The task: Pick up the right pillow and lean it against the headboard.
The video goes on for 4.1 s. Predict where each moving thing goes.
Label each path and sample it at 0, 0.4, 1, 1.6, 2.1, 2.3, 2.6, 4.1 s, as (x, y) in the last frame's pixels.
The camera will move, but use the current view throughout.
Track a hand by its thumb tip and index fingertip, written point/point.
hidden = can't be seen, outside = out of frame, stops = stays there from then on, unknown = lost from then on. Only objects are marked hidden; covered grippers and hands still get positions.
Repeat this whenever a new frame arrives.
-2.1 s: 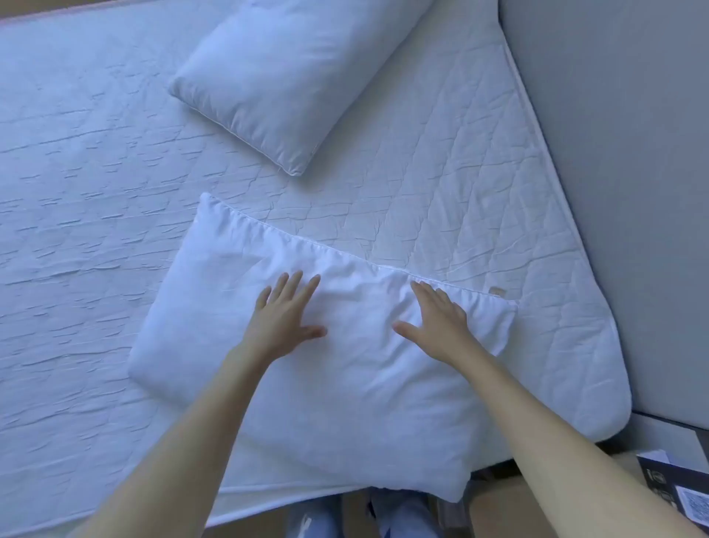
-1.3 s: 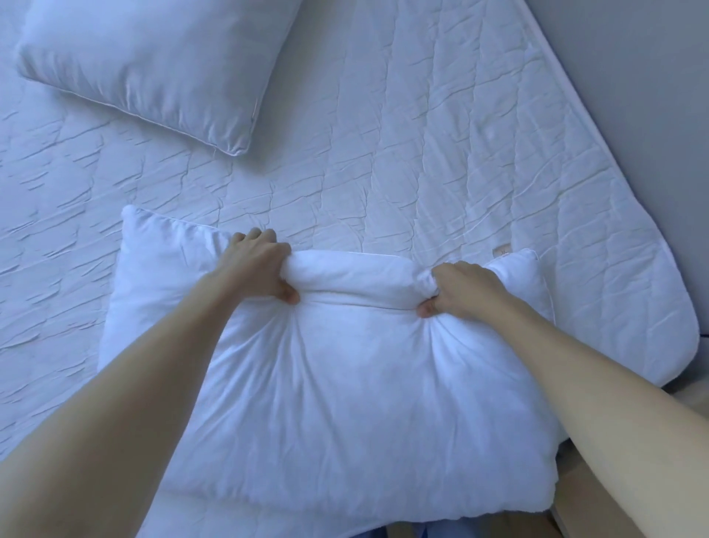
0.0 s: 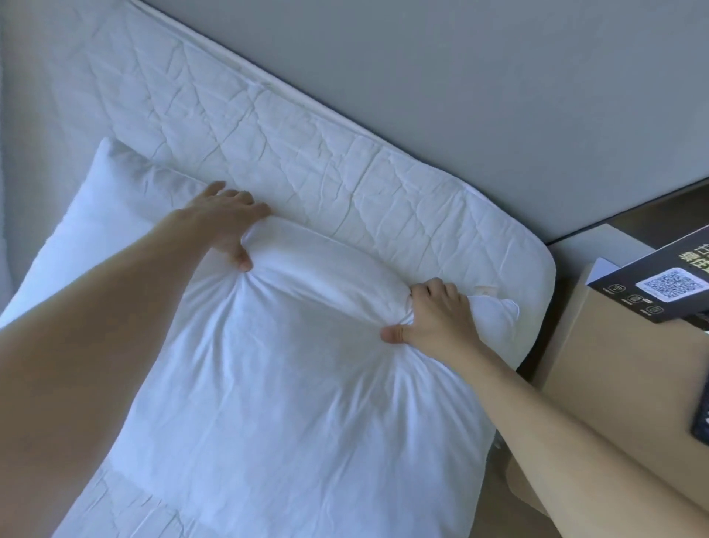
white pillow: (271, 366) (279, 380) (652, 285) outside outside outside outside (529, 178)
left hand: (249, 270)/(266, 212) (258, 269)/(249, 245) (530, 154)/(500, 112) (568, 85)/(602, 12) outside outside outside unknown
right hand: (378, 336)/(410, 302) (400, 337)/(432, 325) outside outside outside outside outside unknown

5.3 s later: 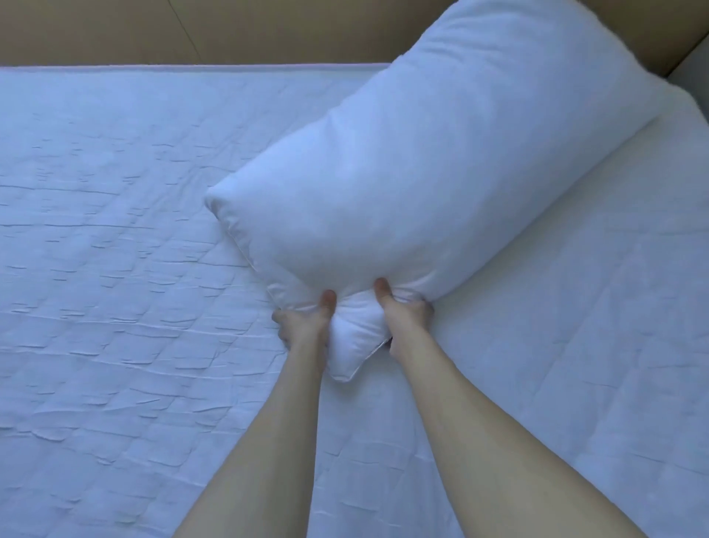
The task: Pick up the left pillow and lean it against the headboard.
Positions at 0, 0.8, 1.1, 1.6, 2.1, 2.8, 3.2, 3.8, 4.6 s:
white pillow: (438, 166) (489, 290) (503, 293) (490, 292) (577, 412) (561, 341) (680, 406) outside outside
left hand: (334, 287)/(297, 311) outside (388, 329)/(343, 320) (411, 296)/(367, 283) (459, 418)/(417, 385) (600, 358)/(642, 335) (679, 311)/(700, 292) outside outside
right hand: (371, 277)/(396, 299) (576, 425)/(579, 421) (582, 372)/(605, 372) (553, 342)/(576, 347) (666, 447)/(661, 429) (643, 444)/(647, 431) outside unknown

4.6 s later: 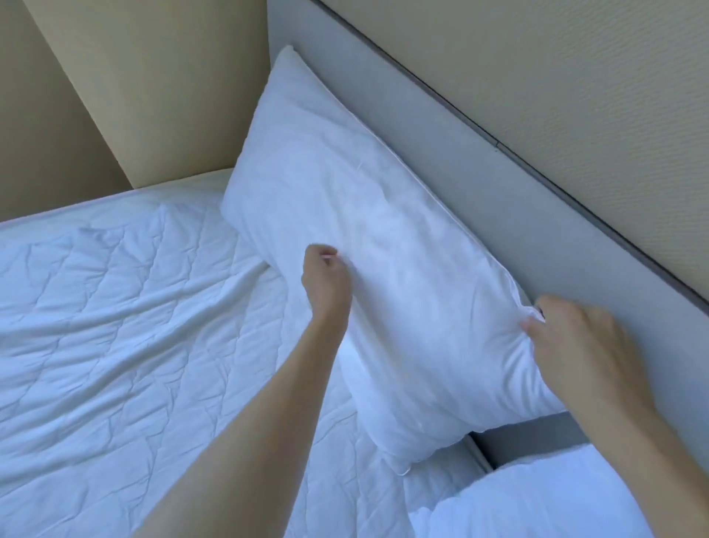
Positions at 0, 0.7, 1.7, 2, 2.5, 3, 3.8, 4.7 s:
white pillow: (554, 505) (554, 505) (554, 505) (554, 505) (554, 505) (554, 505) outside outside
white pillow: (377, 261) (386, 269) (408, 295) (395, 281) (369, 254) (373, 231) (346, 253) (346, 253)
left hand: (335, 269)/(341, 259) (322, 381)/(329, 382) (321, 374)/(337, 380) (327, 320)/(339, 328) (299, 335)/(317, 338) (358, 426)/(343, 419) (404, 526)/(423, 508) (373, 477)/(377, 458)
right hand: (535, 323)/(555, 342) (449, 284)/(476, 299) (404, 216)/(437, 227) (373, 193)/(384, 203) (365, 161)/(389, 173) (478, 240)/(500, 239) (624, 469)/(644, 470) (616, 368)/(619, 371)

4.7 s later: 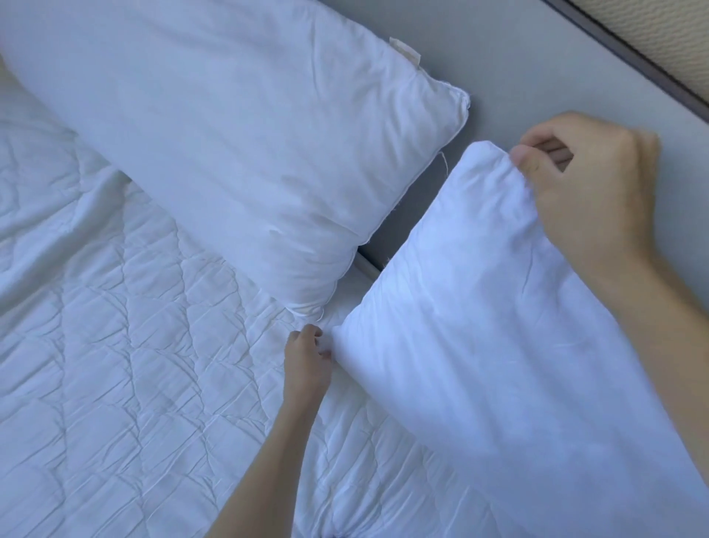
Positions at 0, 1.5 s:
white pillow: (554, 394) outside
left hand: (320, 352)/(321, 336) (677, 358)/(676, 348)
right hand: (522, 145)/(524, 153) outside

